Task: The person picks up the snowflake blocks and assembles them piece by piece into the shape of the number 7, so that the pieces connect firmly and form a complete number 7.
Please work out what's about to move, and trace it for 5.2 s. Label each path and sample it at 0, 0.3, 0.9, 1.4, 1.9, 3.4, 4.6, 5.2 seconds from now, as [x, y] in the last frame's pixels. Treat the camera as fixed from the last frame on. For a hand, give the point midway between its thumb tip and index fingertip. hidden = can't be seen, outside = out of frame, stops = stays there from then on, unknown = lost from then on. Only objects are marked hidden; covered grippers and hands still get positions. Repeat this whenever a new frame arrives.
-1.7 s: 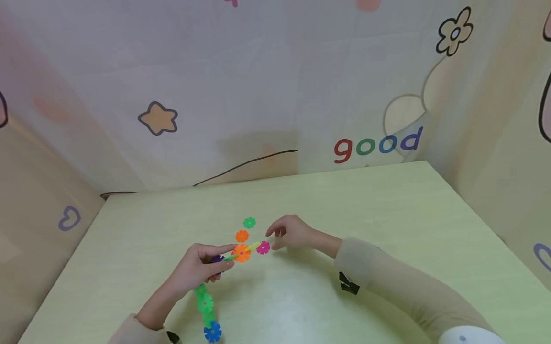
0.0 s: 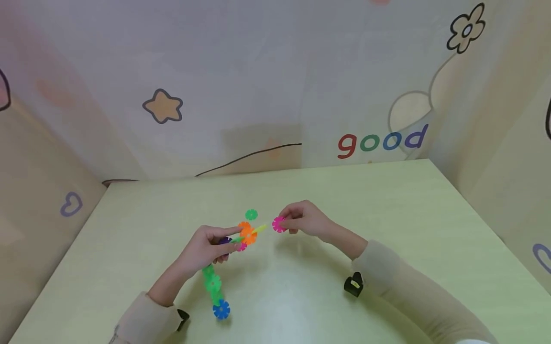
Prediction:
multicolored snowflake block chain: [225, 241] [227, 239] [231, 242] [234, 242] [231, 242] [238, 261] [239, 289] [239, 288]
pink snowflake block: [279, 225] [281, 221] [280, 225] [281, 226] [279, 227] [275, 225] [257, 241] [259, 242]
left hand: [248, 234] [250, 232] [255, 234] [257, 235] [255, 234] [265, 241] [259, 240] [260, 241]
right hand: [281, 221] [284, 216] [282, 220] [281, 222] [280, 222] [276, 219] [263, 205] [254, 207]

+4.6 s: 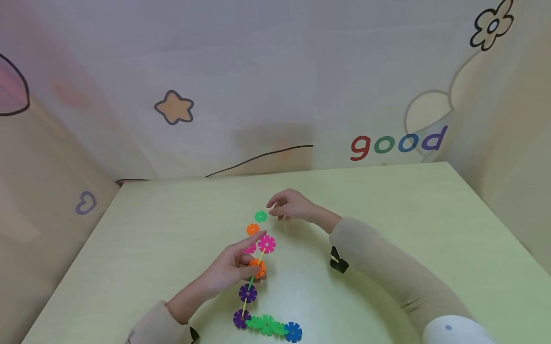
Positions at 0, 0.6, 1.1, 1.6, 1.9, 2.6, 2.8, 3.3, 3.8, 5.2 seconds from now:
multicolored snowflake block chain: [248, 293] [248, 292] [249, 292] [249, 291] [249, 291] [252, 284] [252, 283] [245, 282] [243, 281] [240, 280]
pink snowflake block: [267, 245] [269, 246] [269, 245] [270, 244] [271, 244] [278, 242] stops
green snowflake block: [261, 217] [261, 217] [264, 216] [273, 219] [279, 221] [292, 228] [293, 230] [291, 237] stops
left hand: [268, 244] [270, 244] [269, 244] [271, 243] [273, 244] [278, 241] [280, 241] [284, 242] stops
right hand: [272, 208] [264, 209] [268, 212] [277, 215] [283, 217] [295, 225] [295, 226] [294, 233] [296, 237] [292, 237]

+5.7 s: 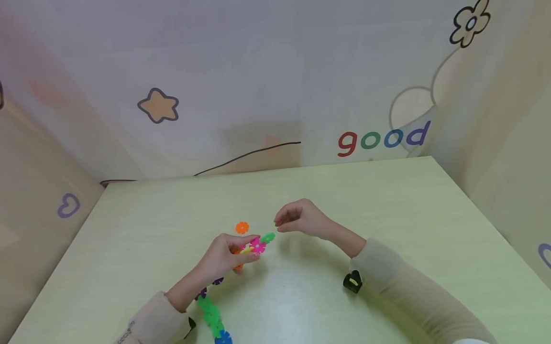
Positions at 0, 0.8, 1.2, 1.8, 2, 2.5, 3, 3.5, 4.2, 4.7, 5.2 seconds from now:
multicolored snowflake block chain: [218, 280] [207, 286] [207, 287] [210, 286] [211, 284] [211, 281] [213, 280] [213, 281] [213, 280] [216, 284] [213, 279]
pink snowflake block: [257, 246] [251, 257] [251, 257] [255, 256] [255, 254] [254, 251] [254, 249] [254, 248] [255, 247] [258, 250] [256, 245]
green snowflake block: [268, 238] [262, 250] [262, 251] [266, 250] [266, 248] [265, 245] [266, 242] [266, 241] [266, 240] [268, 243] [265, 239]
orange snowflake block: [242, 227] [242, 227] [242, 227] [252, 222] [259, 220] [272, 221] [280, 230] [280, 236] [278, 237] [279, 240] [277, 233]
left hand: [265, 242] [257, 251] [257, 252] [260, 252] [260, 250] [261, 247] [261, 244] [261, 244] [261, 243] [264, 246] [261, 241]
right hand: [279, 223] [250, 214] [246, 221] [257, 219] [261, 216] [273, 217] [280, 225] [280, 229] [277, 231] [277, 232] [275, 227]

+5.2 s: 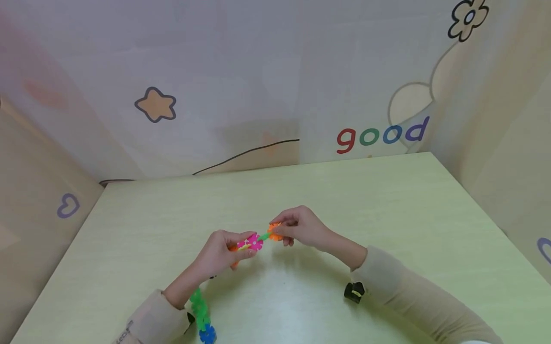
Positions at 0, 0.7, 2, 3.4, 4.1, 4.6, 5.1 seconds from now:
multicolored snowflake block chain: [213, 277] [191, 265] [179, 245] [204, 258] [210, 263] [215, 266] [217, 272]
pink snowflake block: [255, 243] [226, 227] [215, 215] [243, 232] [252, 240] [255, 247] [258, 249]
green snowflake block: [264, 237] [236, 220] [225, 209] [252, 226] [262, 236] [265, 242] [269, 247]
orange snowflake block: [275, 231] [246, 214] [234, 203] [263, 222] [274, 232] [276, 237] [280, 243]
pink snowflake block: [242, 244] [242, 244] [240, 247] [291, 230] [291, 228] [290, 233] [292, 237]
left hand: [260, 239] [235, 225] [224, 212] [250, 228] [258, 236] [262, 240] [277, 241]
right hand: [274, 225] [277, 229] [247, 242] [295, 226] [295, 224] [292, 231] [295, 237]

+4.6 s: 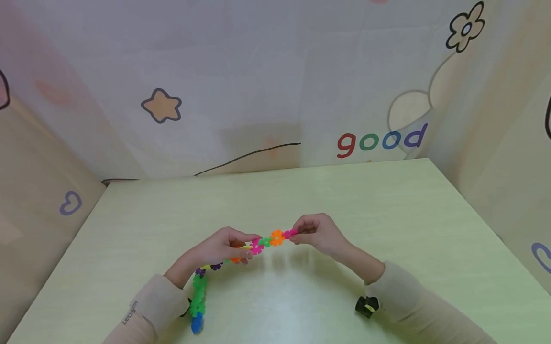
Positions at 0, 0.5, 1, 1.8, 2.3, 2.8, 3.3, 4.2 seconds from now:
multicolored snowflake block chain: [216, 265] [218, 270] [223, 268] [225, 265] [235, 257] [243, 252] [254, 239] [272, 229]
pink snowflake block: [257, 247] [259, 249] [258, 252] [264, 246] [275, 243] [282, 240] [294, 236] [302, 255]
green snowflake block: [266, 242] [270, 247] [269, 242] [273, 243] [284, 239] [292, 235] [304, 234] [311, 260]
orange snowflake block: [277, 238] [281, 243] [278, 244] [284, 239] [295, 236] [303, 232] [315, 233] [319, 269]
pink snowflake block: [291, 233] [293, 237] [291, 238] [296, 234] [307, 231] [313, 228] [326, 231] [331, 275]
left hand: [263, 241] [278, 241] [279, 240] [265, 240] [236, 236] [236, 257] [244, 235] [263, 207]
right hand: [292, 232] [295, 237] [293, 238] [298, 234] [307, 230] [314, 228] [327, 232] [334, 276]

